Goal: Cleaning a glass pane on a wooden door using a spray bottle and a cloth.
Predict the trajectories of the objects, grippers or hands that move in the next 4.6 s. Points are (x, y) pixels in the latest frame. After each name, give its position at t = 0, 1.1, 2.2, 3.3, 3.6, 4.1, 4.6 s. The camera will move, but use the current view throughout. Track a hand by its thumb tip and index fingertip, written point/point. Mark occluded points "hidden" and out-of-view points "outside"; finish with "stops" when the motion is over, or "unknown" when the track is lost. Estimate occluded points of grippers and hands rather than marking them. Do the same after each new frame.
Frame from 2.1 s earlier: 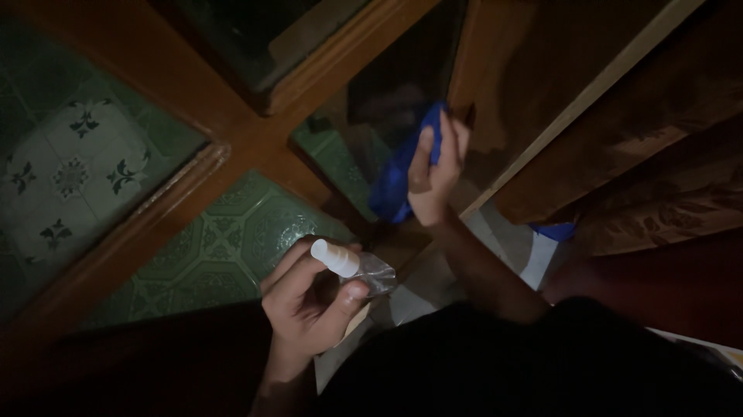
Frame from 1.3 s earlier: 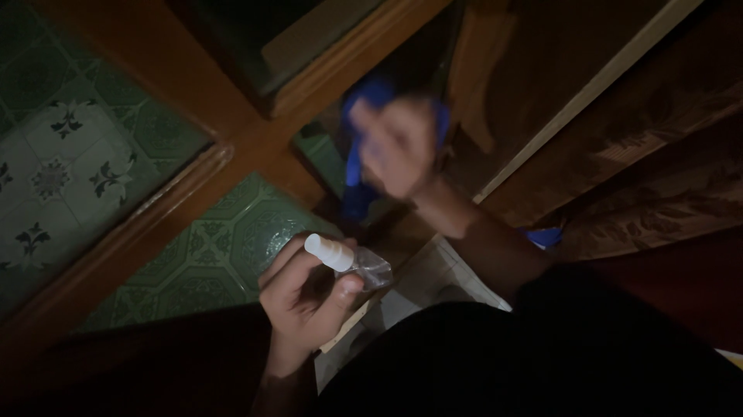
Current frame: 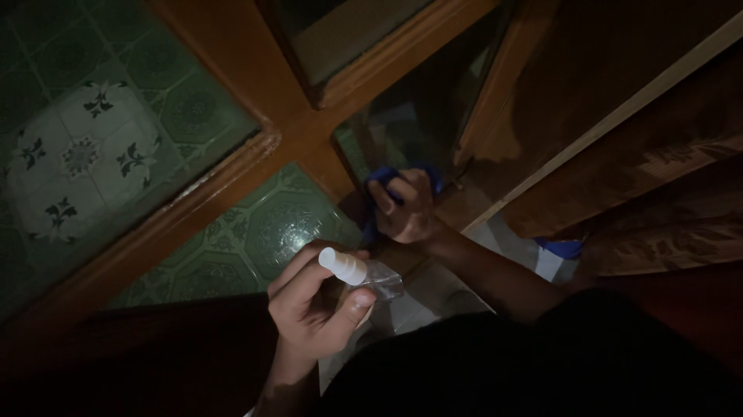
small clear spray bottle with white nozzle: (366, 275) (366, 276) (376, 284) (379, 287) (384, 288) (387, 291) (387, 297)
blue cloth: (385, 191) (379, 177) (425, 150) (438, 161) (438, 166) (443, 166) (432, 158)
left hand: (375, 291)/(357, 258) (375, 292)/(357, 259) (383, 300)/(368, 263) (387, 300)/(371, 267) (390, 302)/(376, 268) (392, 305)/(379, 274) (393, 314)/(378, 279)
right hand: (378, 200)/(370, 185) (371, 176)/(368, 153) (449, 109)/(472, 78) (464, 124)/(475, 97) (468, 125)/(476, 100) (468, 124)/(478, 97) (431, 157)/(454, 123)

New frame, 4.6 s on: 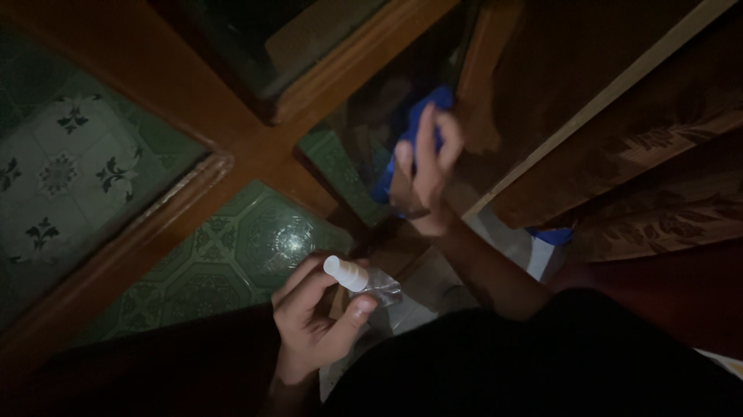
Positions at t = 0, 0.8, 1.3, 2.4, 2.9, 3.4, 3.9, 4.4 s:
small clear spray bottle with white nozzle: (367, 281) (294, 274) (327, 331) (353, 331) (390, 325) (414, 351) (450, 337) (474, 219)
blue cloth: (409, 141) (334, 95) (348, 83) (369, 197) (406, 359) (411, 410) (413, 410) outside
left hand: (373, 297)/(358, 264) (303, 282)/(280, 268) (335, 334)/(316, 323) (357, 340)/(346, 330) (383, 324)/(388, 315) (410, 377)/(392, 359) (393, 388)/(395, 373) (384, 401)/(386, 386)
right hand: (408, 140)/(428, 105) (331, 49)/outside (346, 18)/outside (361, 164)/(361, 135) (397, 352)/(391, 323) (408, 353)/(397, 317) (470, 344)/(423, 299) (454, 213)/(484, 193)

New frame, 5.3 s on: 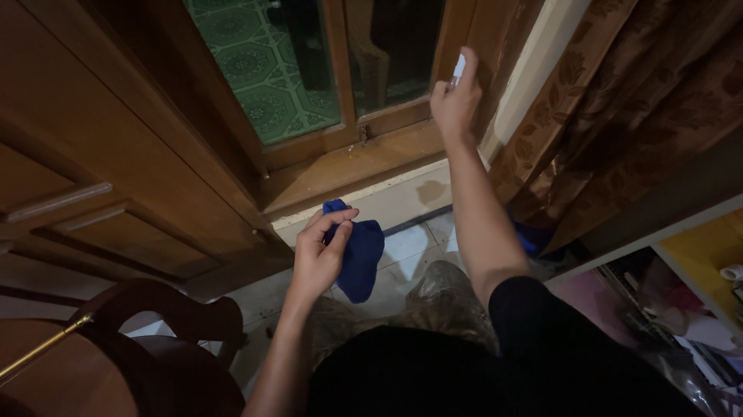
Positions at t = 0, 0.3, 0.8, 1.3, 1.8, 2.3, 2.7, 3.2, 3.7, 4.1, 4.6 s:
small clear spray bottle with white nozzle: (455, 79) (450, 80) (446, 94) (420, 99) (439, 82) (442, 82) (419, 96) (427, 102) (436, 115) (451, 32) (403, 164)
blue cloth: (358, 251) (359, 253) (357, 253) (358, 254) (356, 254) (360, 257) (358, 261) (357, 262) (360, 263) (360, 262) (372, 257)
left hand: (348, 223)/(354, 213) (348, 225)/(356, 214) (345, 225)/(352, 215) (347, 227)/(355, 217) (347, 228)/(355, 218) (352, 231)/(359, 220) (350, 235)/(357, 223) (347, 236)/(355, 225) (352, 237)/(359, 226) (352, 236)/(359, 226) (368, 222)/(365, 211)
right hand: (449, 82)/(464, 47) (441, 85)/(460, 48) (439, 97)/(456, 70) (413, 101)/(425, 70) (421, 88)/(432, 55) (426, 90)/(454, 39) (416, 95)/(422, 62) (422, 101)/(425, 72) (432, 118)/(444, 88) (441, 35)/outside (394, 180)/(416, 133)

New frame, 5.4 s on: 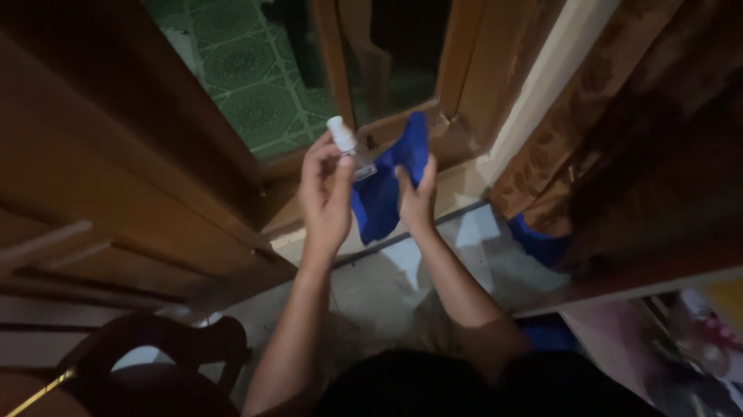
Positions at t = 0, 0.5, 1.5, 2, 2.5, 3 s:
small clear spray bottle with white nozzle: (351, 148) (311, 148) (308, 147) stops
blue cloth: (388, 181) (358, 17) (359, 43) (379, 52) (385, 78) (354, 138)
left hand: (346, 161)/(339, 148) (317, 151)/(300, 146) stops
right hand: (400, 166)/(415, 147) (347, 48)/(353, 20) (359, 54)/(363, 24) (394, 27)/(411, 2) (408, 49)/(430, 39) (370, 111)/(378, 106)

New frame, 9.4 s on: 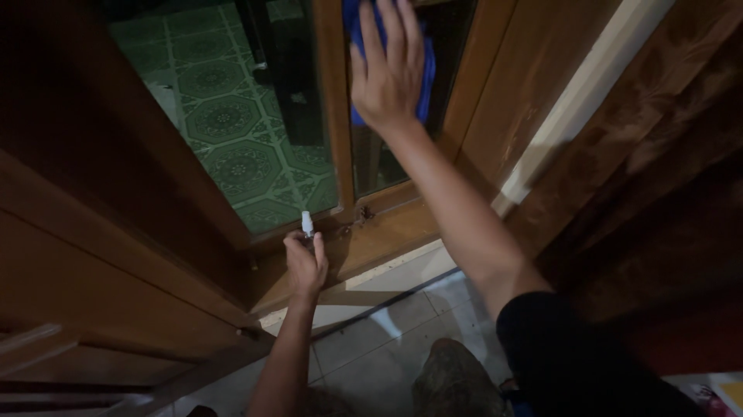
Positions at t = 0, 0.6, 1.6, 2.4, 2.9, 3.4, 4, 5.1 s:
blue cloth: (389, 64) (394, 76) (419, 97) (414, 157) (394, 86) (375, 124) (378, 155) (373, 74)
right hand: (354, 46)/(364, 12) (423, 20)/outside (376, 66)/(383, 40) (395, 166)/(412, 147) (401, 58)/(403, 61) (357, 127)/(352, 110) (363, 151)/(361, 135) (379, 34)/(381, 33)

